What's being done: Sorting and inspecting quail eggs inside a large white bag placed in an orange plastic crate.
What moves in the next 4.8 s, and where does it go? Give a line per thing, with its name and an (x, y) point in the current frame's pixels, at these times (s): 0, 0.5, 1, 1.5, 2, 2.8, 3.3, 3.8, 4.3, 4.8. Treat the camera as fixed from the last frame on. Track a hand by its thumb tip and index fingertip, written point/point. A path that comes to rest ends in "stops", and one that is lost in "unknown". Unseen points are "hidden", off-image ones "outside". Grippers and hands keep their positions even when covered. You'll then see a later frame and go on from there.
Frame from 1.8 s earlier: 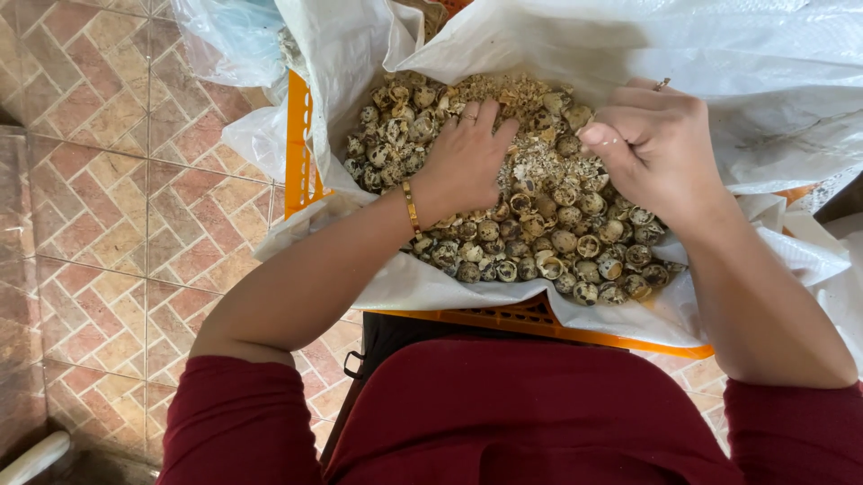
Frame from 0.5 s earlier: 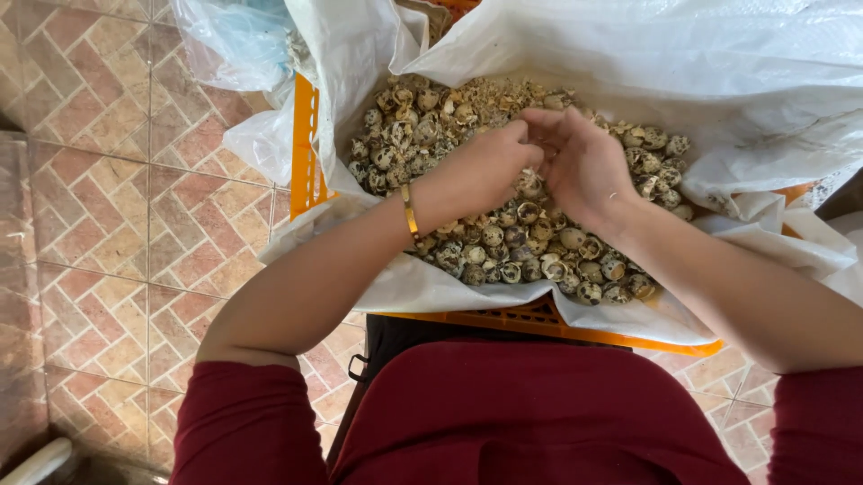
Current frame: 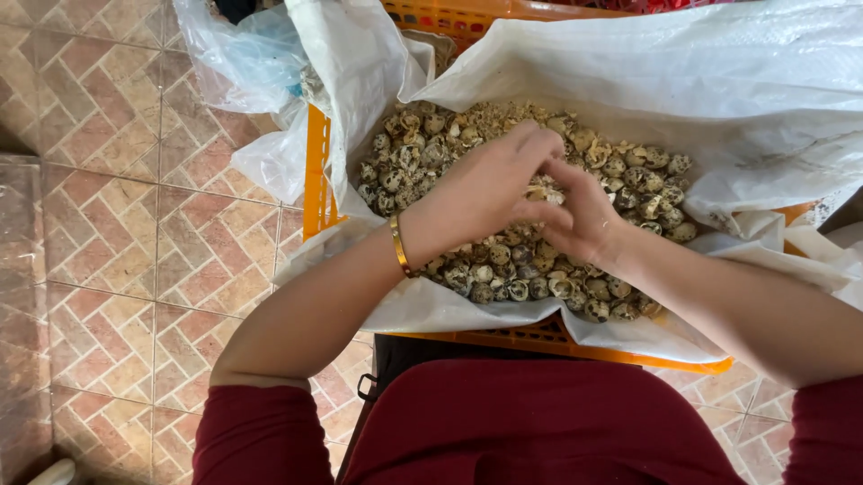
handful of crushed quail eggshells: (545, 191) (541, 204) (549, 245) (531, 223) (532, 196) (568, 199) (592, 164) (577, 206) (547, 183) (533, 172)
left hand: (571, 218)/(559, 153) (538, 118)/(530, 132) (547, 178)/(562, 219) (533, 173)/(540, 196) (538, 153)/(550, 166) (556, 188)/(567, 180) (496, 118)/(563, 144) (524, 149)/(583, 190) (534, 130)/(558, 154) (520, 115)/(557, 143)
right hand: (534, 160)/(524, 145) (526, 165)/(517, 176) (564, 250)/(544, 264) (527, 235)/(523, 231) (554, 148)/(507, 157) (571, 124)/(541, 148) (582, 135)/(556, 144) (569, 186)/(566, 229) (589, 163)/(536, 162) (585, 151)/(566, 144)

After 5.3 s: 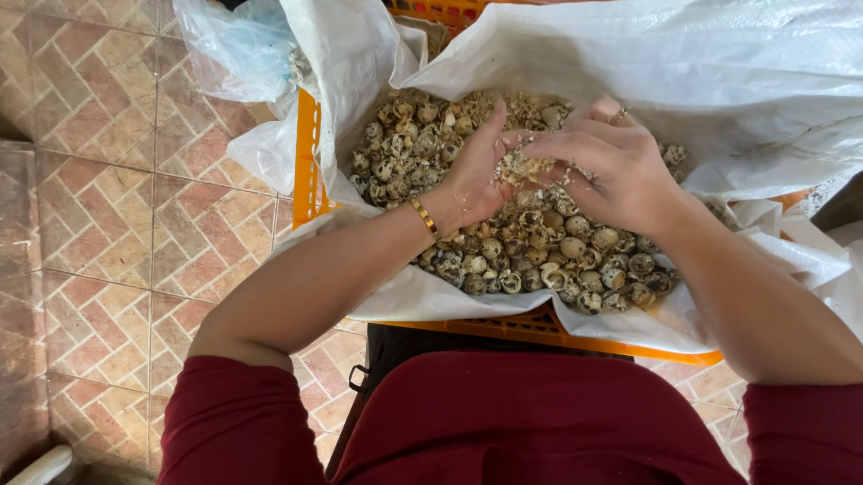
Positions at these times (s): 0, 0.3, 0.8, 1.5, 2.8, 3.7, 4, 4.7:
handful of crushed quail eggshells: (522, 166) (527, 162) (519, 172) (462, 136) (585, 130) (545, 203) (614, 186) hidden
left hand: (500, 98)/(541, 128) (503, 96)/(557, 135) (533, 132)/(536, 173) (473, 131)/(477, 145) (483, 132)/(426, 92) (586, 241)/(560, 229) (485, 180)/(484, 166) (471, 194)/(461, 199)
right hand: (576, 152)/(534, 154) (548, 158)/(564, 159) (587, 132)/(544, 147) (544, 184)/(525, 170) (563, 115)/(565, 142) (522, 177)/(540, 222) (596, 216)/(620, 213) (531, 245)/(511, 193)

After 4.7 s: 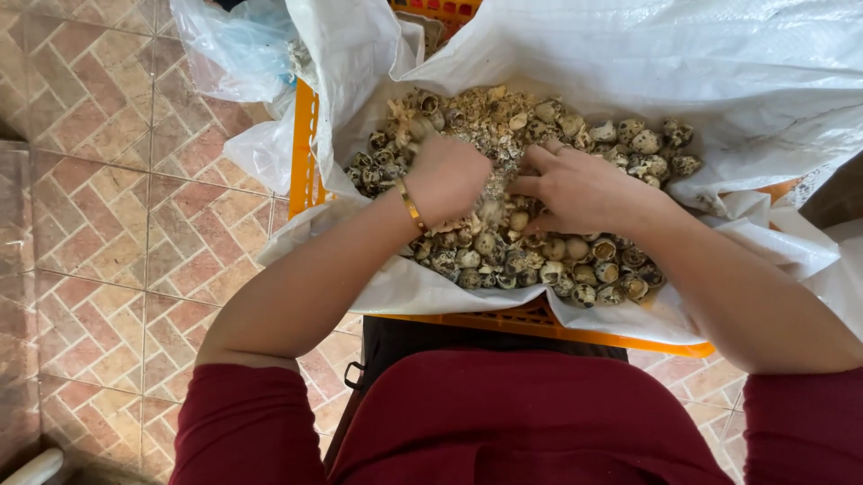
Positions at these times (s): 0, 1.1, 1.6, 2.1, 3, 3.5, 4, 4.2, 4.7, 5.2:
handful of crushed quail eggshells: hidden (591, 178) (556, 131) (529, 156) (564, 144) (580, 143) (586, 147) (577, 158) (565, 155) (558, 148)
left hand: (465, 188)/(456, 194) (531, 266)/(561, 211) (491, 230)/(507, 223) (523, 187)/(546, 147) (386, 212)/(381, 170) (391, 205)/(424, 137) (511, 181)/(501, 96) (533, 83)/(563, 101) (508, 117)/(566, 153) (496, 122)/(548, 144)
right hand: (525, 238)/(505, 188) (561, 197)/(597, 201) (541, 117)/(525, 122) (530, 104)/(496, 121) (548, 103)/(533, 130) (575, 97)/(555, 119) (586, 90)/(559, 132) (567, 112)/(544, 136) (572, 106)/(544, 156) (568, 126)/(540, 118)

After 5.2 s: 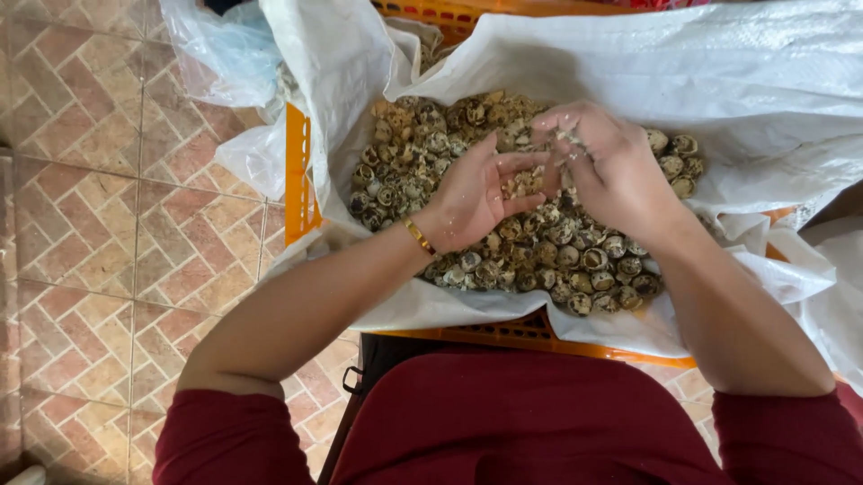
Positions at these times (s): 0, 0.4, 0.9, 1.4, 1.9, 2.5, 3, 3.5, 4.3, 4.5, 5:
handful of crushed quail eggshells: (553, 159) (525, 179) (517, 152) (513, 182) (509, 188) (506, 157) (463, 141) (457, 131) (464, 127) stops
left hand: (490, 132)/(542, 154) (499, 128)/(551, 154) (502, 102)/(546, 135) (490, 125)/(525, 152) (485, 127)/(521, 152) (515, 137)/(521, 126) (455, 63)/(463, 119) (455, 65)/(474, 105) (463, 69)/(486, 103) (468, 68)/(495, 102) (459, 65)/(485, 109)
right hand: (563, 138)/(536, 130) (551, 142)/(561, 130) (518, 150)/(525, 141) (553, 170)/(521, 154) (539, 177)/(561, 183) (583, 111)/(567, 118) (511, 188)/(530, 159) (568, 124)/(545, 109) (534, 157)/(505, 154) (534, 135)/(508, 123) (527, 236)/(513, 207)

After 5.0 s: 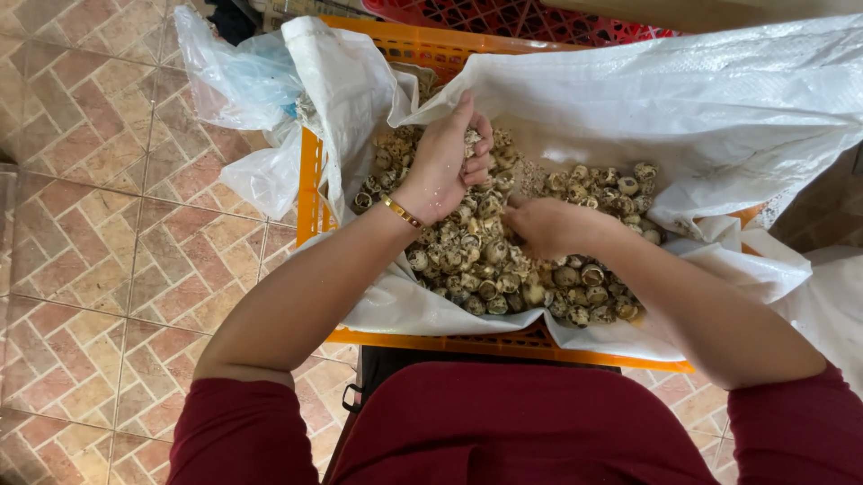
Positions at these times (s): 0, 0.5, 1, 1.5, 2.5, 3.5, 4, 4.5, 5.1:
handful of crushed quail eggshells: (471, 144) (509, 189) (513, 190) (476, 160) (459, 147) (496, 164) (502, 183) (502, 172) (517, 198)
left hand: (466, 91)/(490, 130) (514, 131)/(546, 158) (528, 151)/(536, 177) (498, 95)/(491, 157) (460, 76)/(450, 137) (476, 114)/(528, 142) (501, 133)/(519, 153) (525, 154)/(527, 157) (532, 160)/(538, 188)
right hand: (527, 252)/(513, 224) (538, 187)/(511, 171) (549, 170)/(567, 188) (597, 141)/(550, 151) (541, 193)/(529, 182) (540, 203)/(513, 194) (527, 171)/(511, 164) (539, 147)/(523, 147) (552, 122)/(509, 122)

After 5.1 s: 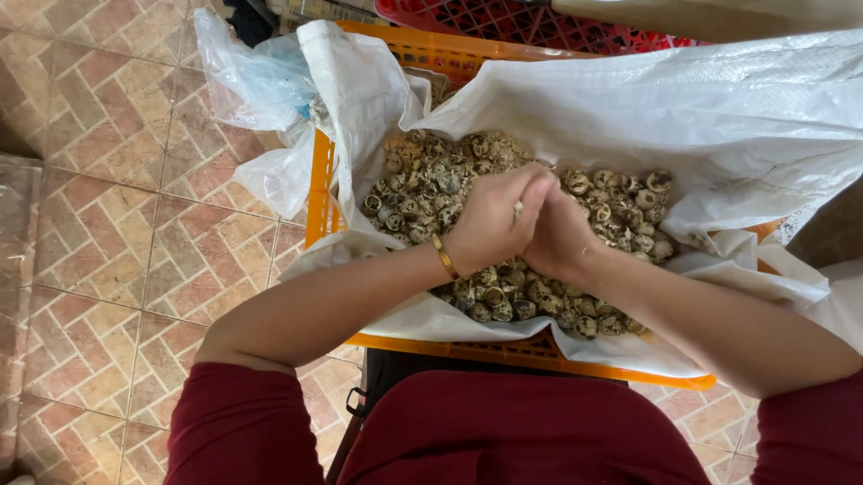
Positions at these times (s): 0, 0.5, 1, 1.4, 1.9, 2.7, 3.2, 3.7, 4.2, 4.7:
handful of crushed quail eggshells: (526, 213) (544, 218) (548, 218) (558, 219) (596, 156) (526, 220) (550, 173) (560, 177) (556, 168) (551, 186)
left hand: (542, 176)/(548, 203) (570, 205)/(588, 167) (578, 220)/(598, 145) (577, 170)/(572, 110) (545, 201)/(545, 128) (499, 157)/(553, 194) (518, 123)/(537, 147) (490, 172)/(493, 161) (454, 201)/(451, 205) (461, 178)/(460, 180)
right hand: (564, 139)/(520, 136) (574, 138)/(536, 127) (578, 150)/(543, 134) (571, 164)/(541, 145) (581, 154)/(590, 129) (506, 216)/(518, 238) (566, 180)/(529, 165) (536, 176)/(543, 177) (562, 185)/(548, 161) (531, 189)/(581, 219)

